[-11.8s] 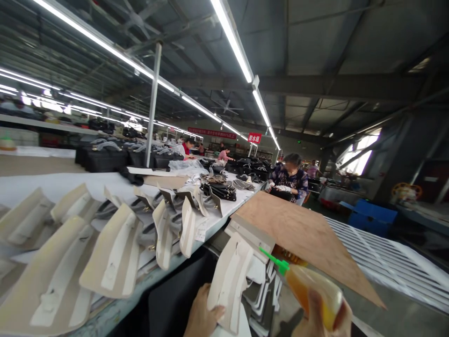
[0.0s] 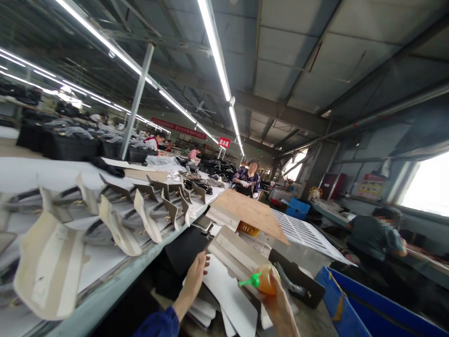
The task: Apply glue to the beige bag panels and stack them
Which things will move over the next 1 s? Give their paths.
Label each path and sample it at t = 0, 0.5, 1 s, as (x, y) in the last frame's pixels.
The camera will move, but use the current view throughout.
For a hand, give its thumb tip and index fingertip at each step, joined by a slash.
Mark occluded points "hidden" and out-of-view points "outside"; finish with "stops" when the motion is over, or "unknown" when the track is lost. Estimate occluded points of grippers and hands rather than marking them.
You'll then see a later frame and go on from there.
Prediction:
glue squeeze bottle with green nozzle: (267, 280) (237, 234) (230, 229)
stack of flat beige panels: (237, 256) (228, 226) (222, 220)
right hand: (268, 268)/(261, 269) (243, 228)/(238, 229) (237, 225)/(233, 224)

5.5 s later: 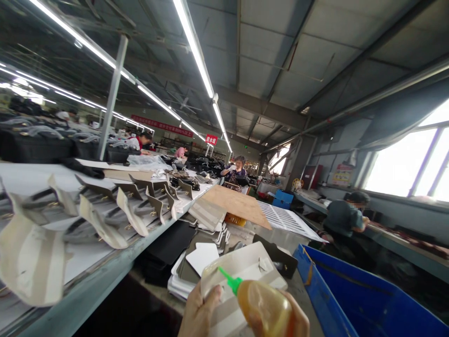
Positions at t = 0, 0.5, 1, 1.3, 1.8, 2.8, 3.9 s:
glue squeeze bottle with green nozzle: hidden (277, 283) (277, 288) (274, 295) (276, 285) (276, 277) (270, 276)
curved beige striped bag panel: (237, 288) (230, 287) (228, 288) (227, 289) (223, 285) (221, 287) (215, 282)
left hand: (221, 281)/(223, 273) (217, 277)/(218, 268) (214, 275)/(217, 267) (213, 277)/(216, 268) (208, 272)/(211, 264) (206, 271)/(210, 260) (200, 271)/(204, 262)

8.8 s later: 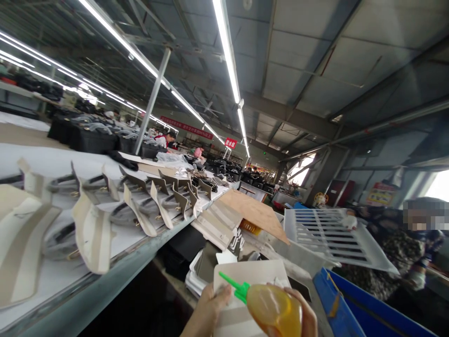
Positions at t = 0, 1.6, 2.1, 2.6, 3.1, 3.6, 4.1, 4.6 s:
glue squeeze bottle with green nozzle: hidden hidden (265, 302) (268, 304) (290, 290) (295, 297) (303, 297) (307, 308)
curved beige striped bag panel: (246, 295) (241, 288) (241, 290) (240, 290) (239, 291) (239, 292) stops
left hand: (234, 282)/(235, 281) (228, 281)/(231, 272) (229, 282)/(231, 272) (227, 281)/(230, 270) (228, 280)/(228, 271) (224, 276)/(228, 269) (220, 277)/(223, 262) (221, 277)/(222, 275)

